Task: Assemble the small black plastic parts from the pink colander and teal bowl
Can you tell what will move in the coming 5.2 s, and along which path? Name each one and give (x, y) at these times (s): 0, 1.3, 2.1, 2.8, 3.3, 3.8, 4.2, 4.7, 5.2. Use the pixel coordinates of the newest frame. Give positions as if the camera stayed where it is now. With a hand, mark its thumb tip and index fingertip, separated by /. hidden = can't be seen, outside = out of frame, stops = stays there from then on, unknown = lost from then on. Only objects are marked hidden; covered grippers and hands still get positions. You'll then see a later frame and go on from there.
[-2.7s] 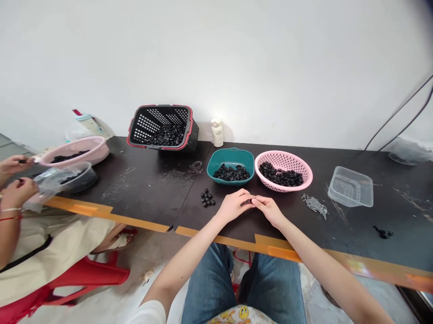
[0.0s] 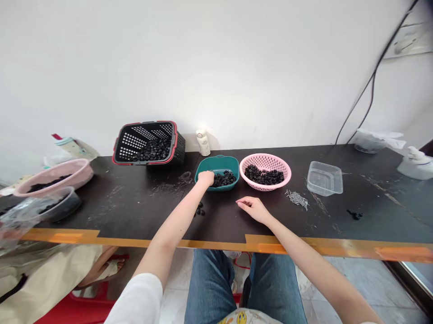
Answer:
small metal pin: hidden (288, 195) (246, 201) (245, 198) (242, 197) (242, 196) (242, 197) (238, 195) hidden
round black plastic cap: hidden hidden hidden hidden hidden (245, 169) (243, 167) (242, 193) (241, 194)
left hand: (216, 182)/(213, 179) (246, 204)/(248, 196) (246, 206)/(245, 201) (244, 201)/(244, 194) (243, 200)/(242, 199) (241, 198)/(240, 196) stops
right hand: (239, 204)/(236, 204) (288, 194)/(288, 195) (248, 202)/(248, 201) (248, 199)/(248, 200) (244, 199)/(245, 198) (243, 170)/(245, 170) (244, 165)/(241, 165) (245, 194)/(242, 190) (244, 194)/(243, 190)

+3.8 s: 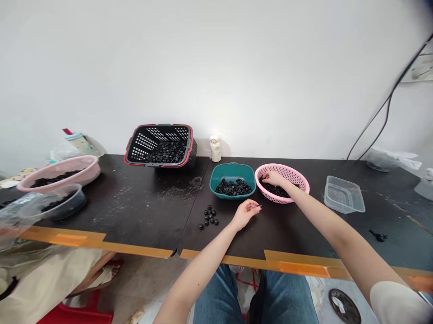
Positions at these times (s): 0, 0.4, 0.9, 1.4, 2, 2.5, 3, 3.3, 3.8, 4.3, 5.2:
round black plastic cap: (263, 178) (263, 176) (262, 203) stops
right hand: (260, 178)/(263, 179) (265, 174)/(261, 174) (265, 205)/(261, 200) (264, 204)/(263, 200) (264, 205)/(264, 201) (263, 204)/(263, 202) (264, 203)/(263, 201) (265, 203)/(262, 201) (265, 204)/(263, 202) stops

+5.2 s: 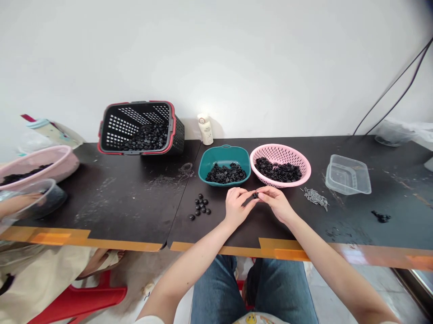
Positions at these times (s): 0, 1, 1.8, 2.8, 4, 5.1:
left hand: (257, 200)/(255, 192) (256, 199)/(255, 192) (256, 201)/(256, 193) (256, 199)/(256, 191) (248, 212)/(249, 207) (219, 176)/(218, 173)
right hand: (259, 196)/(259, 193) (258, 195)/(259, 195) (259, 198)/(268, 196) (256, 194)/(254, 198) (246, 211)/(247, 218) (246, 207)/(242, 206)

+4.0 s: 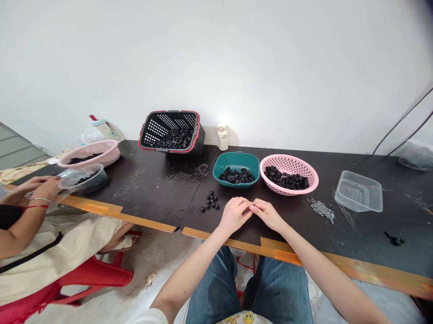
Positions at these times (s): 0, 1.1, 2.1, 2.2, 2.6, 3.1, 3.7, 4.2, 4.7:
small black plastic part: hidden hidden (266, 209) (262, 205) (257, 200) (256, 192) (258, 195) (263, 198) (262, 198)
small metal pin: hidden hidden hidden hidden (280, 199) (261, 191) (261, 195) (266, 197) (265, 198)
left hand: (252, 209)/(254, 205) (230, 176)/(230, 174) (272, 216)/(271, 213) (270, 210)/(267, 207) (259, 192)/(259, 203) (261, 195)/(258, 191) (261, 193)/(261, 195) (264, 199)/(265, 199) (263, 199)/(264, 199)
right hand: (251, 207)/(251, 215) (252, 205)/(248, 204) (309, 199)/(309, 198) (308, 199)/(308, 199) (282, 200)/(280, 201) (266, 194)/(265, 193) (265, 198)/(264, 194) (275, 173)/(270, 171) (269, 173)/(268, 172)

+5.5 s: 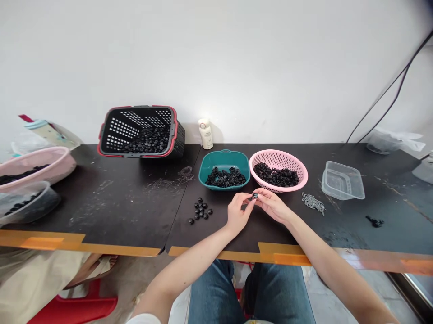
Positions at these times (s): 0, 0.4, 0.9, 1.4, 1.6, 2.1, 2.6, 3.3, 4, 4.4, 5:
right hand: (259, 195)/(255, 193) (258, 196)/(255, 192) (257, 197)/(254, 193) (254, 202)/(251, 195) (257, 198)/(253, 194) (258, 198)/(258, 198) (258, 199)/(258, 199) (257, 201)/(257, 199) (255, 200)/(265, 203) (256, 201)/(248, 204) (252, 201)/(246, 203)

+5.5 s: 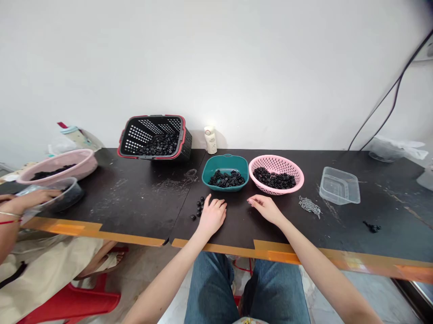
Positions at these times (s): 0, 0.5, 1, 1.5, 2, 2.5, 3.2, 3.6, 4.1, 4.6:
small black plastic part: hidden hidden (231, 180) (258, 209) (248, 202) (248, 196) (249, 199) stops
small metal pin: hidden hidden hidden hidden (295, 201) (253, 195) stops
left hand: (225, 210)/(229, 206) (227, 184)/(228, 182) (233, 183)/(231, 182) (264, 215)/(262, 211) (255, 202)/(251, 201) (252, 201)/(249, 197) (254, 200)/(251, 200) stops
right hand: (250, 201)/(248, 203) (294, 196)/(292, 195) (303, 202)/(301, 201) (300, 204)/(300, 203) (295, 201)/(294, 203) (254, 197)/(252, 192) (255, 199)/(258, 199) (255, 200)/(258, 201) (255, 200)/(254, 199) (259, 194)/(260, 191)

